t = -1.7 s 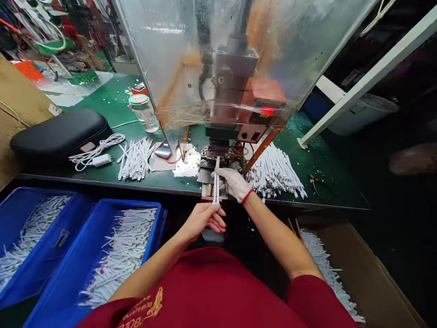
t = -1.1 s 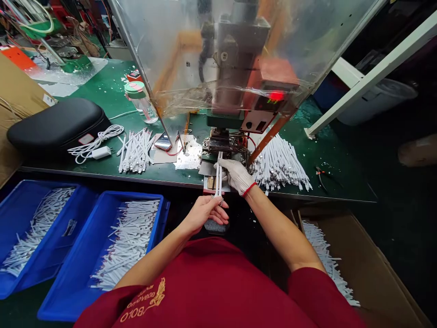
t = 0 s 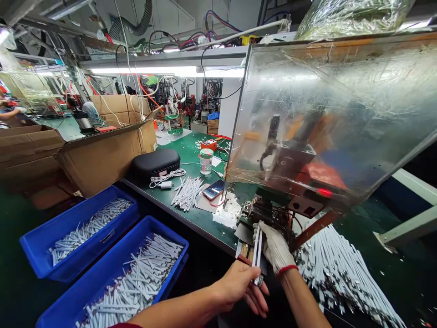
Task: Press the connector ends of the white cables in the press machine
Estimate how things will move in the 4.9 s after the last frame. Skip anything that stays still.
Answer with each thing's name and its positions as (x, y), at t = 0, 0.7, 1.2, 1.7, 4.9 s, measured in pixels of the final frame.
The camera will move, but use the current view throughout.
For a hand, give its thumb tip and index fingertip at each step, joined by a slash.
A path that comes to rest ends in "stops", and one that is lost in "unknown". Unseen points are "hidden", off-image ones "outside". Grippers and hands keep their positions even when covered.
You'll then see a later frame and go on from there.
pair of short white cables: (257, 250) (254, 266) (243, 300) (246, 306) hidden
left hand: (263, 264)/(266, 292) (243, 293)/(237, 316) (223, 315)/outside outside (203, 223)/(200, 226)
right hand: (257, 221)/(257, 224) (274, 231)/(268, 236) unknown

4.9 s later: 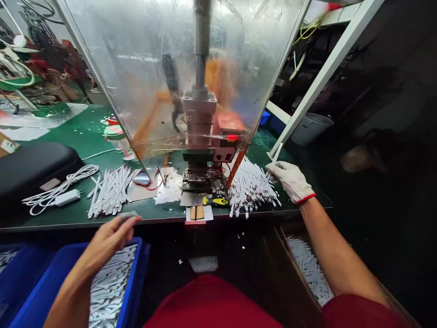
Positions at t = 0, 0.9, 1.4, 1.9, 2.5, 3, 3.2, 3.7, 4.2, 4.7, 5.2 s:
pair of short white cables: (274, 160) (209, 210) (196, 204) (197, 203) (197, 205) (195, 210) (196, 209) (196, 206) (196, 205) (202, 226) (189, 253)
left hand: (135, 218)/(137, 221) (212, 243)/(215, 250) (202, 227)/(207, 238) (202, 226)/(206, 240) (202, 220)/(211, 235) (200, 219)/(209, 235) (200, 219)/(210, 235) (200, 219)/(210, 234) (199, 219)/(211, 233) (196, 253)/(198, 273) (185, 287)/(190, 299)
right hand: (266, 165)/(268, 172) (207, 208)/(208, 215) (194, 198)/(194, 204) (195, 196)/(194, 202) (195, 185)/(193, 189) unknown

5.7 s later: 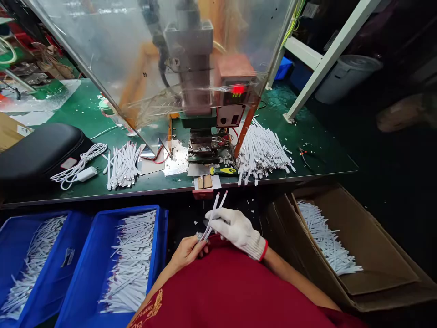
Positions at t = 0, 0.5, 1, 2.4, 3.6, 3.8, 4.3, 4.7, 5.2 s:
pair of short white cables: (214, 217) (116, 173) hidden hidden hidden hidden hidden hidden hidden
pair of short white cables: hidden (290, 133) (286, 120) (208, 179) (203, 174) stops
left hand: (205, 240)/(208, 249) (125, 194)/(127, 199) (157, 188)/(157, 191) (212, 205)/(216, 208) (209, 192)/(217, 202) (208, 189)/(217, 201) (209, 190)/(216, 199) (211, 191)/(216, 201) (210, 198)/(220, 209)
right hand: (211, 222)/(207, 220) (289, 143)/(286, 144) (281, 135)/(282, 141) (206, 171)/(207, 178) (200, 162)/(201, 167) (200, 157)/(198, 160) stops

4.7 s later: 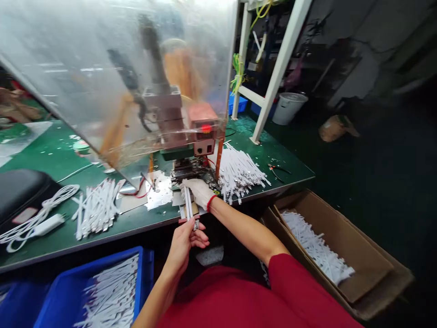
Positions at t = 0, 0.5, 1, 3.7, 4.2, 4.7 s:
pair of short white cables: (188, 204) (188, 203) (189, 251) hidden hidden hidden
left hand: (196, 218)/(203, 228) (196, 226)/(208, 236) (191, 282)/(199, 294) (201, 256)/(196, 263) (205, 255)/(203, 266) (216, 223)/(223, 223)
right hand: (182, 181)/(181, 187) (182, 182)/(181, 187) (230, 156)/(225, 163) unknown

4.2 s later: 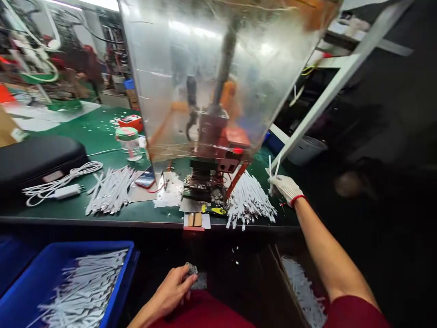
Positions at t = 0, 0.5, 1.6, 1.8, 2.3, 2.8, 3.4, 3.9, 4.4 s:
pair of short white cables: hidden (228, 227) (214, 215) (216, 218) (202, 213) (202, 211) (203, 209) (203, 212) (201, 215)
left hand: (198, 273)/(192, 285) (224, 242)/(227, 245) (212, 248)/(213, 256) (213, 249)/(213, 257) (206, 239)/(208, 246) (207, 233)/(209, 247) (207, 233)/(209, 247) (208, 230)/(213, 244) (206, 227)/(212, 245)

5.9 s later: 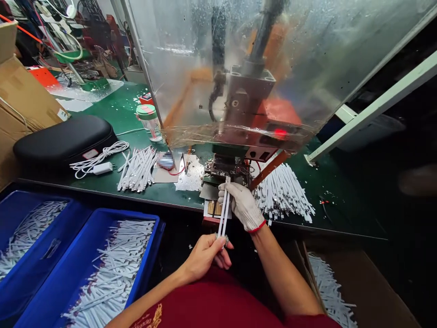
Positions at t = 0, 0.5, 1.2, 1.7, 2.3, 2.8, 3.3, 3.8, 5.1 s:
pair of short white cables: (224, 210) (217, 251) (186, 243) hidden hidden hidden hidden hidden hidden
pair of short white cables: hidden hidden hidden hidden (309, 180) (264, 233) (249, 210) (177, 214) (183, 207)
left hand: (226, 235)/(232, 249) (206, 282)/(209, 293) (176, 265)/(180, 266) (138, 184)/(122, 189) (165, 222)/(164, 216) (257, 252)/(255, 246) (245, 249)/(236, 261) (185, 244)/(189, 239) (187, 240)/(193, 237)
right hand: (225, 184)/(222, 188) (310, 185)/(300, 193) (248, 233)/(245, 236) (302, 190)/(304, 193) (311, 184)/(313, 188) (273, 224)/(262, 222) (240, 238)/(230, 233) (234, 205)/(234, 201) (222, 196)/(220, 185)

